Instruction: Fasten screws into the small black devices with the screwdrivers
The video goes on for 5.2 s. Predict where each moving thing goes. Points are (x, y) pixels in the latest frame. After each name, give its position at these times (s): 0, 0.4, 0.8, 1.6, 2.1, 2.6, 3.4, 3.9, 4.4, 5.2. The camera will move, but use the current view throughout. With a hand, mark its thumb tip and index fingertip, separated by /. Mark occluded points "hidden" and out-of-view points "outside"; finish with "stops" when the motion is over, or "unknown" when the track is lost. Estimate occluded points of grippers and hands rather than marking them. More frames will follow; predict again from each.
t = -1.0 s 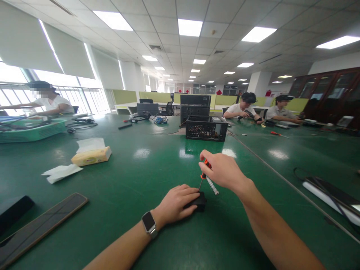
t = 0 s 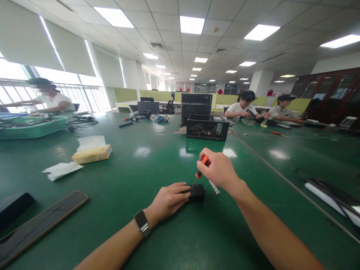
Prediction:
right hand: (200, 163)/(202, 163) (198, 162)/(200, 163) (199, 164)/(201, 166) (195, 166)/(197, 164) (195, 166)/(197, 166) (191, 167)/(195, 164) (195, 164)/(198, 166) (193, 168)/(194, 164) (194, 169)/(194, 166) (191, 166)/(196, 170)

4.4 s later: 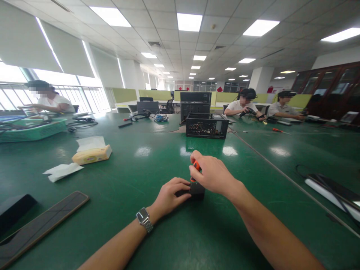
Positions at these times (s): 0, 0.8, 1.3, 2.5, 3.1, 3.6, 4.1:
orange and black screwdriver: (195, 171) (196, 172) (196, 172) (196, 171) (195, 170) (204, 171) (212, 181)
small black device: (195, 191) (195, 191) (195, 191) (195, 191) (195, 191) (193, 189) (188, 186)
left hand: (190, 195)/(191, 191) (190, 196)/(191, 190) (190, 195)/(191, 190) (190, 195)/(192, 191) (190, 195)/(186, 197) (191, 201)/(205, 192) (193, 197)/(197, 188)
right hand: (192, 167)/(193, 165) (189, 165)/(194, 168) (195, 169)/(192, 166) (194, 168)/(194, 167) (193, 173)/(194, 171) (200, 174)/(201, 172) (208, 180)/(211, 177)

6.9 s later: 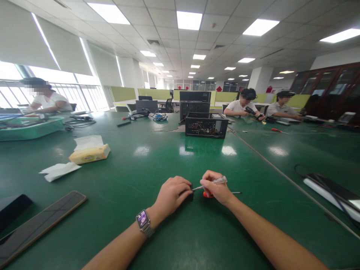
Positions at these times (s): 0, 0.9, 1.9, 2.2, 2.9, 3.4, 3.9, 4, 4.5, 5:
slim silver screwdriver: (211, 184) (211, 180) (212, 183) (213, 179) (212, 183) (205, 188) stops
left hand: (192, 192)/(192, 193) (191, 196)/(193, 188) (192, 194)/(194, 189) (191, 194)/(196, 187) (192, 194)/(196, 189) (191, 194)/(191, 183) stops
right hand: (201, 181)/(205, 184) (205, 178)/(210, 181) (201, 179)/(207, 186) (202, 177)/(208, 182) (206, 182)/(207, 185) (209, 186)/(209, 188) (203, 188)/(208, 189) stops

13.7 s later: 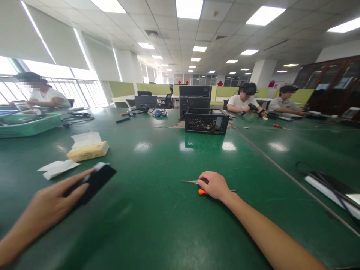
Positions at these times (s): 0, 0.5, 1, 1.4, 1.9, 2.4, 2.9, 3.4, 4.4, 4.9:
orange and black screwdriver: (204, 192) (205, 195) (206, 188) (206, 190) (208, 191) (206, 170) (193, 165) (191, 164) (196, 162) (196, 163)
small black device: (93, 184) (183, 185) (182, 191) stops
left hand: (101, 185)/(106, 170) (180, 189)/(187, 177) (183, 197)/(187, 182) (188, 196)/(193, 182) (189, 195)/(194, 183) (186, 198)/(193, 191) (187, 194)/(186, 186) stops
right hand: (199, 181)/(201, 184) (199, 204)/(199, 189) (203, 189)/(198, 187) (203, 196)/(202, 188) (208, 196)/(209, 191) (201, 154)/(203, 160) (191, 153)/(192, 155) (191, 153)/(191, 153) (193, 157)/(198, 159) (193, 158)/(197, 160)

